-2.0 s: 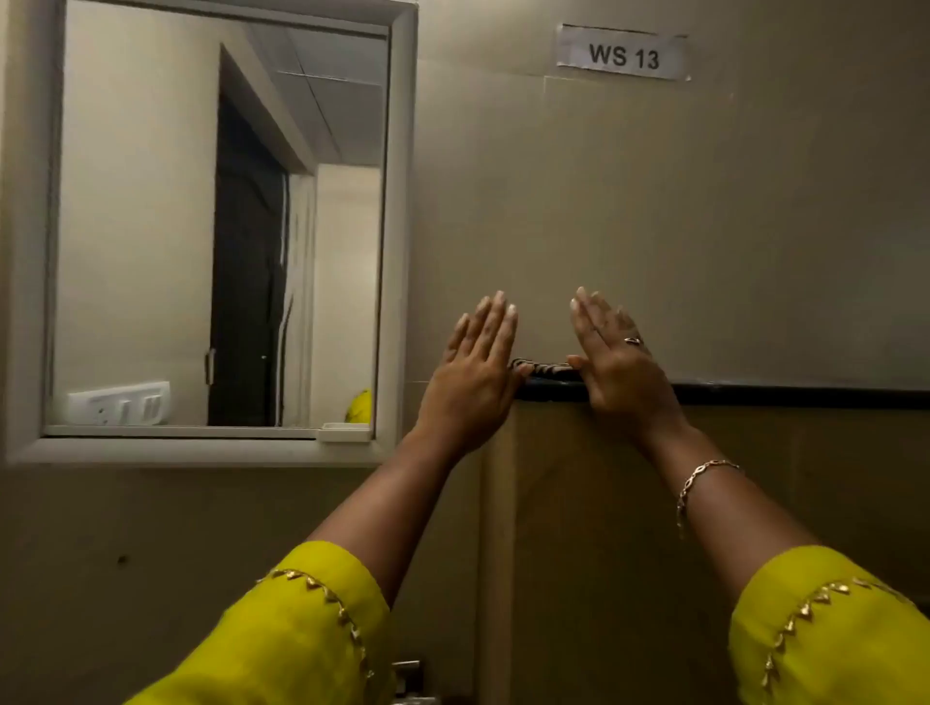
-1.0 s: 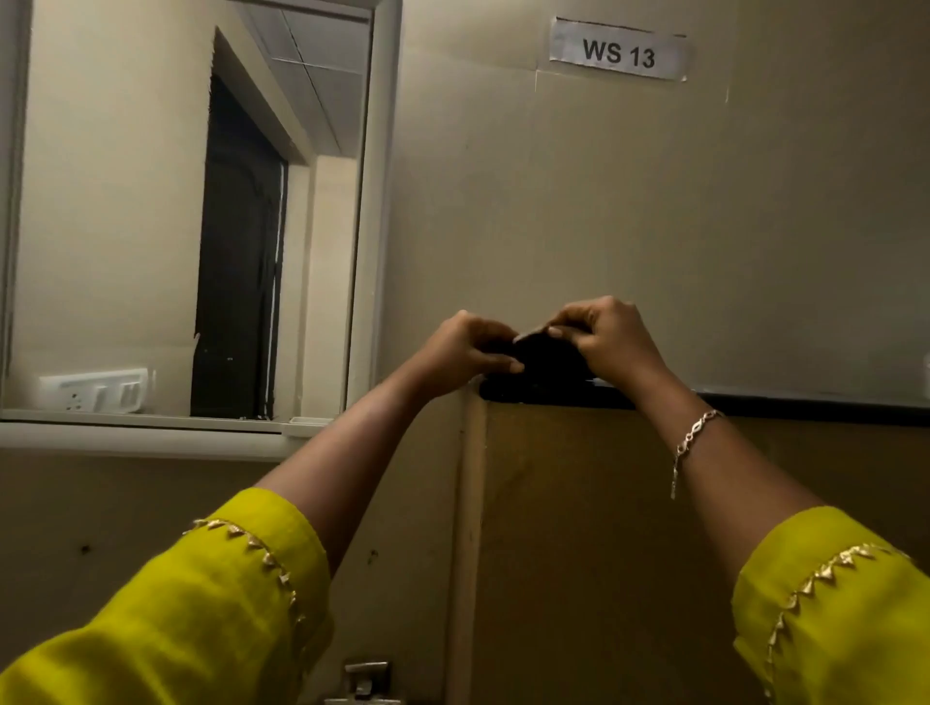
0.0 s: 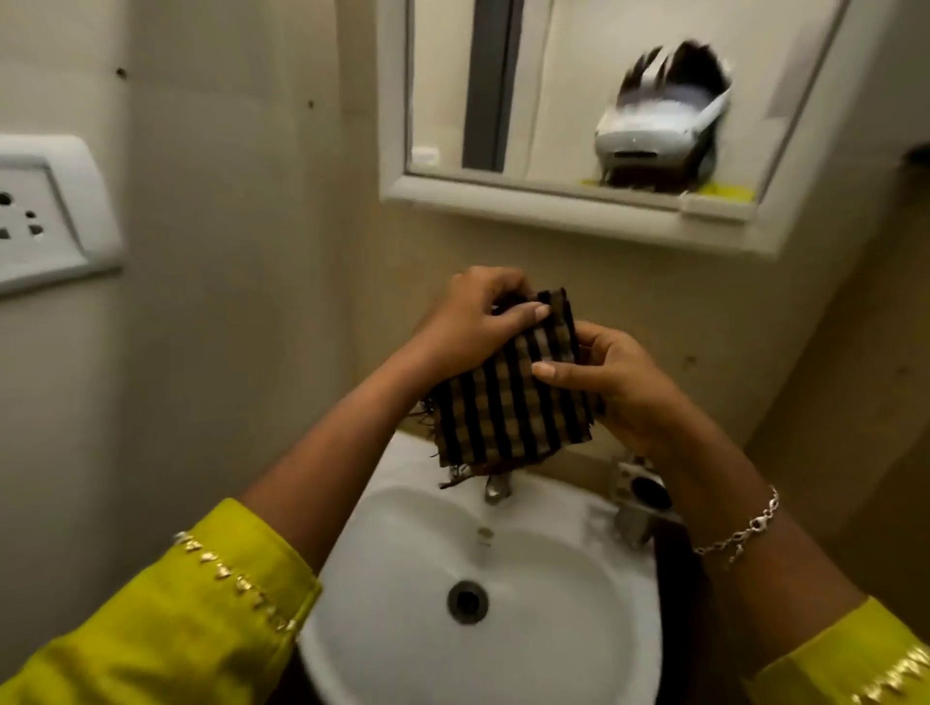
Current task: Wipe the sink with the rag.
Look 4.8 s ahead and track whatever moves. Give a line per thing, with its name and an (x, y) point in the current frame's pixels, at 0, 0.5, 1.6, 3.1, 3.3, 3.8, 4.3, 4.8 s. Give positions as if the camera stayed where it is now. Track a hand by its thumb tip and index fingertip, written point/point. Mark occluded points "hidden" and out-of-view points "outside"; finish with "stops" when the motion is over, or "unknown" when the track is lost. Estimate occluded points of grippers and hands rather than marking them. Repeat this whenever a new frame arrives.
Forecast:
black and tan checked rag: (507, 390) (431, 532) (461, 465) (420, 453) (457, 464) (418, 469) (350, 492) (440, 459)
left hand: (544, 301)/(540, 314) (417, 455)/(412, 468) (329, 558)/(294, 547) stops
right hand: (535, 372)/(519, 335) (438, 518)/(429, 504) (424, 479)/(445, 452) (397, 459)/(402, 445) (431, 473)/(442, 461) (383, 477)/(399, 449) (309, 506)/(315, 486) (411, 469)/(423, 441)

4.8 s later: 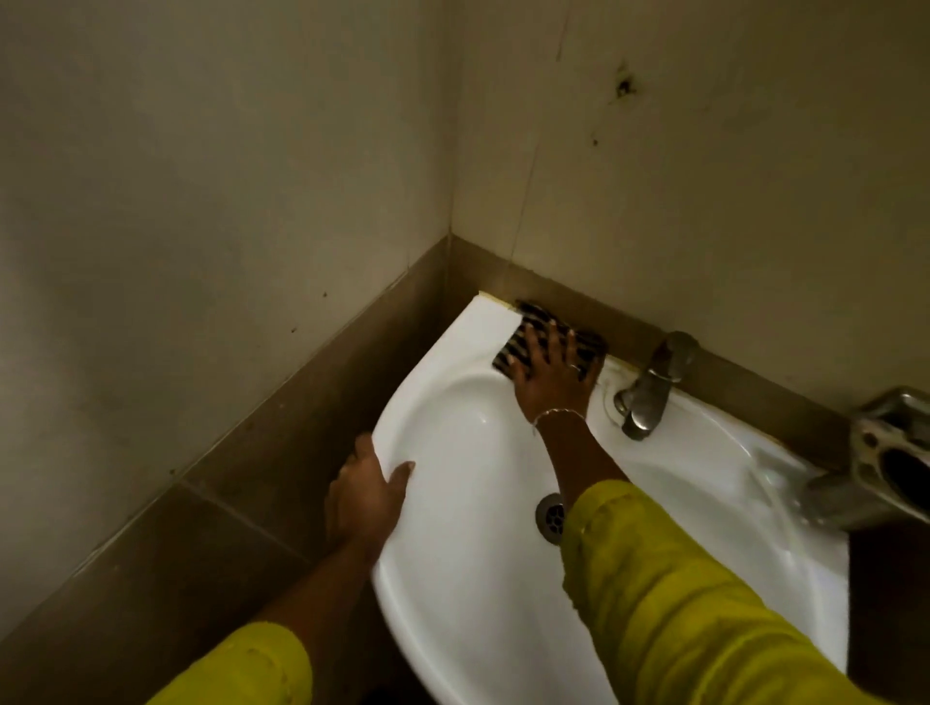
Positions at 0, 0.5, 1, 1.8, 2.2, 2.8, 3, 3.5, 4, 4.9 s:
black and tan checked rag: (551, 349) (531, 366) (444, 378) (396, 476) (411, 564) outside outside outside outside (781, 627)
left hand: (410, 459)/(370, 438) (407, 456)/(367, 435) (410, 456)/(366, 432) (347, 441)/(393, 449) (427, 496)/(385, 462) (457, 562)/(399, 503) (468, 561)/(403, 514) (455, 558)/(400, 524) (452, 563)/(402, 526) (446, 568)/(405, 536)
right hand: (512, 357)/(532, 321) (488, 375)/(512, 343) (406, 364)/(430, 329) (343, 494)/(367, 429) (373, 617)/(368, 531) outside/(444, 675) outside outside outside/(720, 691) (753, 646)/(795, 581)

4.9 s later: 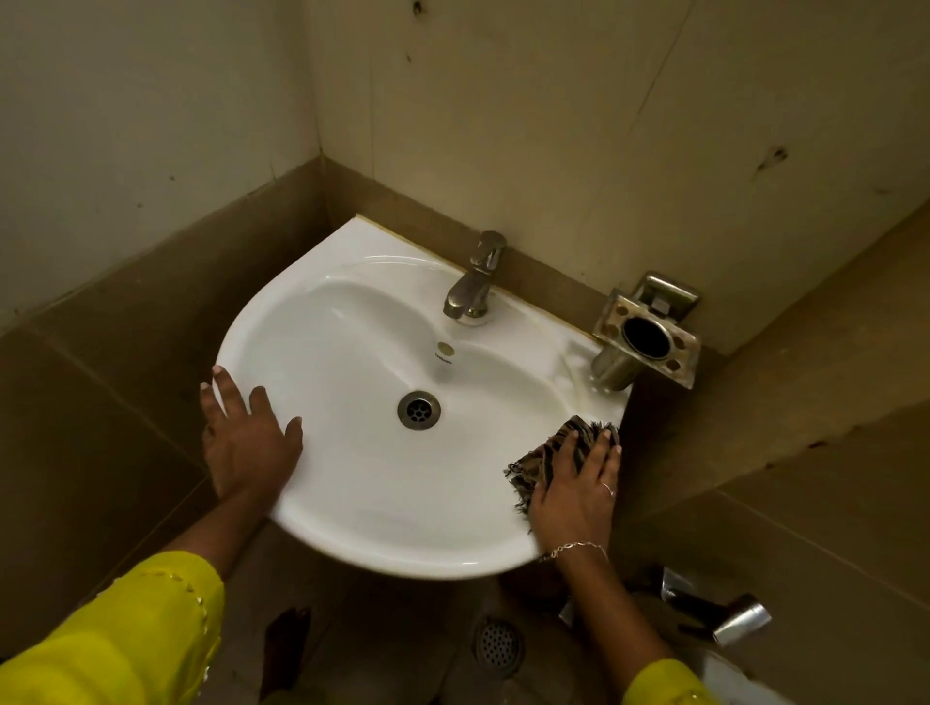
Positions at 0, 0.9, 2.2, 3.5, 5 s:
black and tan checked rag: (562, 465) (564, 358) (441, 320) (239, 385) (433, 533)
left hand: (293, 427)/(258, 401) (292, 430)/(258, 402) (293, 420)/(261, 392) (253, 384)/(198, 366) (277, 408)/(235, 374)
right hand: (540, 481)/(577, 432) (549, 368)/(592, 351) (445, 377)/(433, 324) (248, 386)/(232, 381) (411, 532)/(405, 513)

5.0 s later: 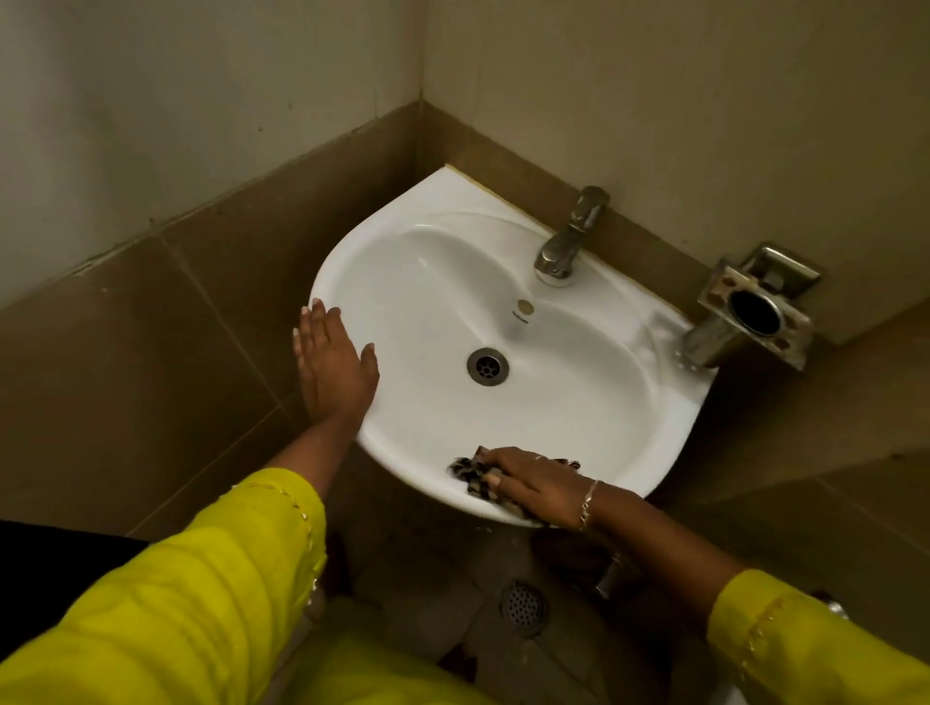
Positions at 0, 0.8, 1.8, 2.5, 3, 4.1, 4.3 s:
black and tan checked rag: (504, 480) (581, 358) (583, 424) (400, 386) (416, 268) (374, 335) (393, 375)
left hand: (364, 343)/(329, 306) (348, 361)/(336, 309) (349, 353)/(339, 310) (354, 318)/(328, 301) (367, 314)/(333, 300) stops
right hand: (486, 474)/(476, 458) (620, 394)/(598, 367) (559, 449)/(546, 414) (366, 388)/(358, 348) (394, 294)/(393, 248) (340, 346)/(343, 309) (351, 384)/(350, 339)

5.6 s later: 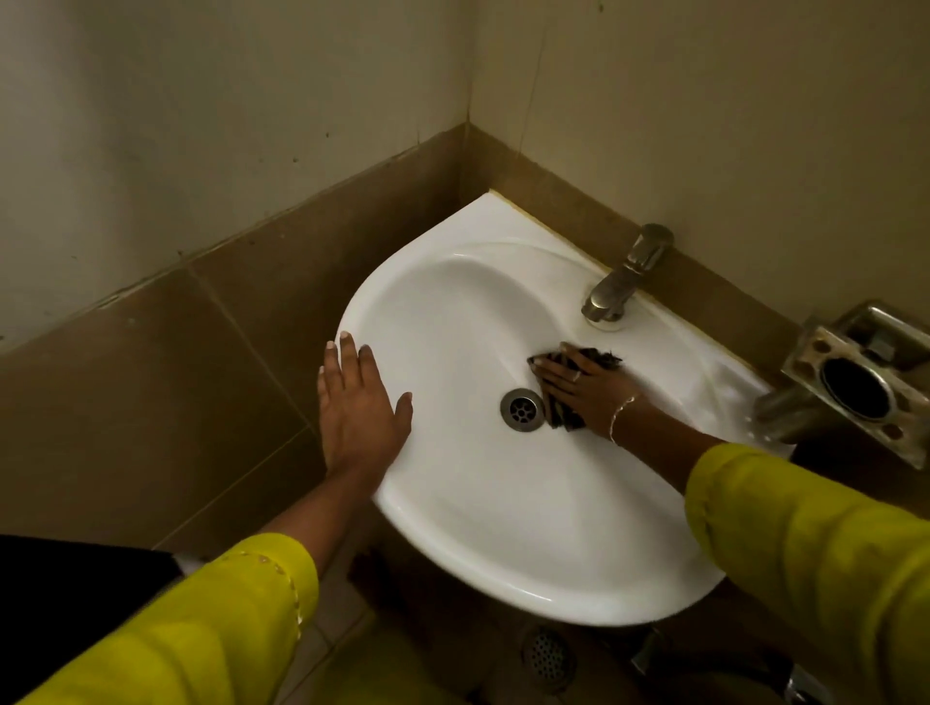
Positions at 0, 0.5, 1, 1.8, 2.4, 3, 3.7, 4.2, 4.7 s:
black and tan checked rag: (573, 385) (588, 419) (501, 501) (502, 325) (427, 375) (521, 510) (560, 386) (590, 421) (464, 467)
left hand: (403, 390)/(360, 344) (399, 387)/(361, 345) (387, 384)/(362, 342) (385, 382)/(361, 342) (384, 386)/(364, 350) (390, 382)/(370, 343) (387, 394)/(368, 356) (385, 388)/(367, 350) (383, 385)/(367, 353)
right hand: (582, 421)/(556, 374) (592, 452)/(587, 419) (472, 516)/(466, 463) (505, 348)/(487, 304) (410, 392)/(415, 348) (517, 540)/(489, 479) (572, 422)/(549, 384) (611, 472)/(580, 433) (450, 496)/(446, 438)

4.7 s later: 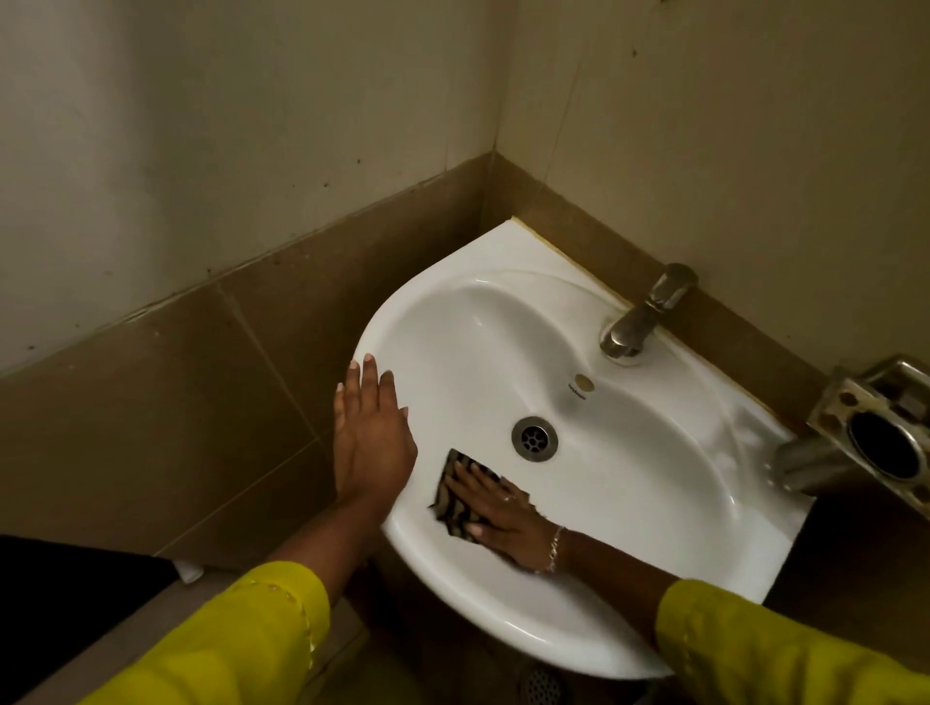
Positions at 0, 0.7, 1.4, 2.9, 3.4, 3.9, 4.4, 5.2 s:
black and tan checked rag: (474, 497) (509, 372) (492, 480) (510, 487) (512, 410) (530, 420) (540, 377) (585, 461)
right hand: (458, 528)/(456, 465) (503, 387)/(490, 348) (488, 503)/(480, 451) (509, 508)/(499, 459) (510, 410)/(514, 394) (519, 411)/(514, 402) (532, 403)/(507, 369) (566, 493)/(562, 435)

